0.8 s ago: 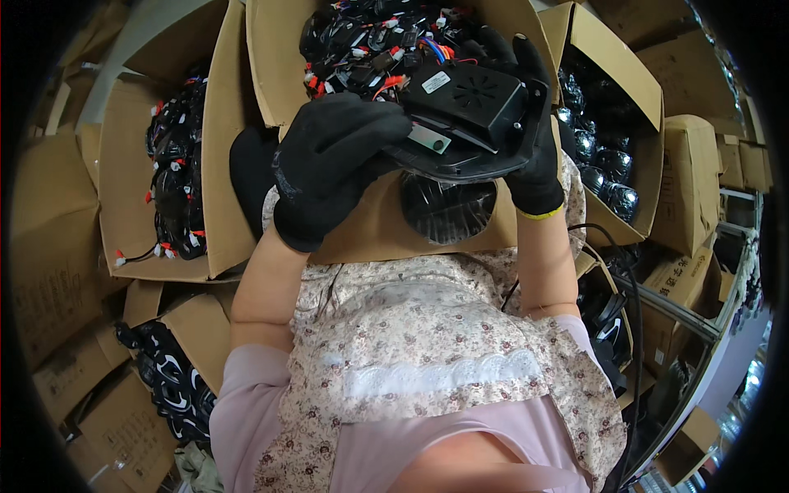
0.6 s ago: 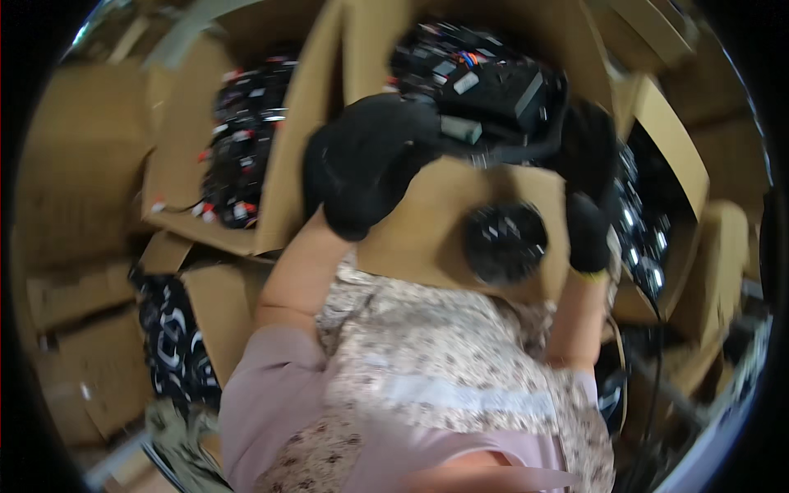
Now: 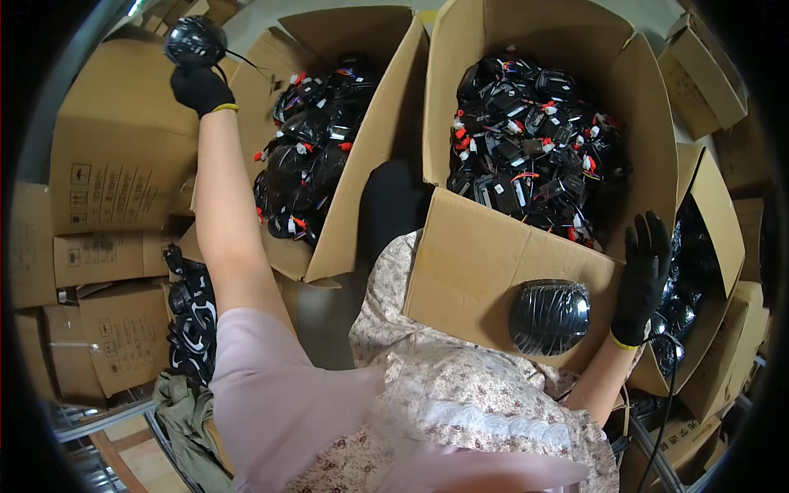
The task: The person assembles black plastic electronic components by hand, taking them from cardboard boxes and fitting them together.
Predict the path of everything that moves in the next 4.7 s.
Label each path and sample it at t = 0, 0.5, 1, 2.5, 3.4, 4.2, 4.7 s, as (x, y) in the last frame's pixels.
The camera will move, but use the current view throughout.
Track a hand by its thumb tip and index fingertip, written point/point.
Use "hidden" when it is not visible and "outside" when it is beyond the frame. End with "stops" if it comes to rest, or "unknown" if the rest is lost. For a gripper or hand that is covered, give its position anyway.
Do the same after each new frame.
black plastic display unit with wires: hidden hidden hidden hidden (536, 198) (573, 215) (592, 231)
film-wrapped tinted plastic cover: (550, 317) (550, 317) (550, 317) (550, 317) (544, 300) (554, 309) (563, 309)
stack of tinted plastic covers: (547, 323) (547, 323) (547, 323) (547, 323) (547, 323) (538, 328) (517, 348)
left hand: (183, 59)/(188, 62) (396, 26)/(395, 21) (535, 147)/(539, 120) (481, 33)/(469, 34) (499, 186)/(517, 153) (568, 243)/(552, 192) (579, 254)/(566, 209)
right hand: (654, 250)/(656, 217) (646, 257)/(639, 227) (638, 261)/(631, 233) (634, 257)/(628, 245) (510, 330)/(555, 296) (557, 345)/(605, 309) (529, 339)/(595, 308)

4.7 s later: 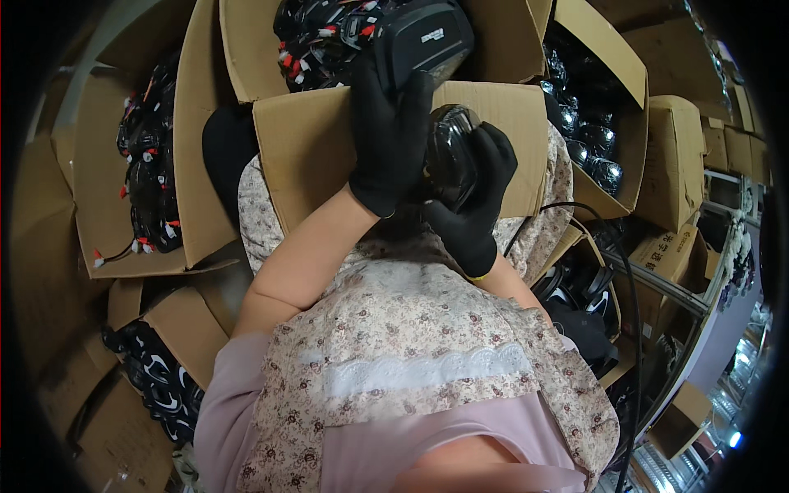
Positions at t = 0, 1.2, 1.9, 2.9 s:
black plastic display unit with wires: (423, 44) (450, 79) (461, 105) (454, 107)
film-wrapped tinted plastic cover: (451, 154) (460, 73) (454, 105) (434, 137)
left hand: (419, 72)/(383, 39) (405, 126)/(416, 72) (412, 123)/(413, 74) (436, 148)/(441, 109)
right hand: (423, 197)/(480, 129) (419, 132)/(449, 66) (519, 93)/(509, 67) (443, 155)/(465, 120)

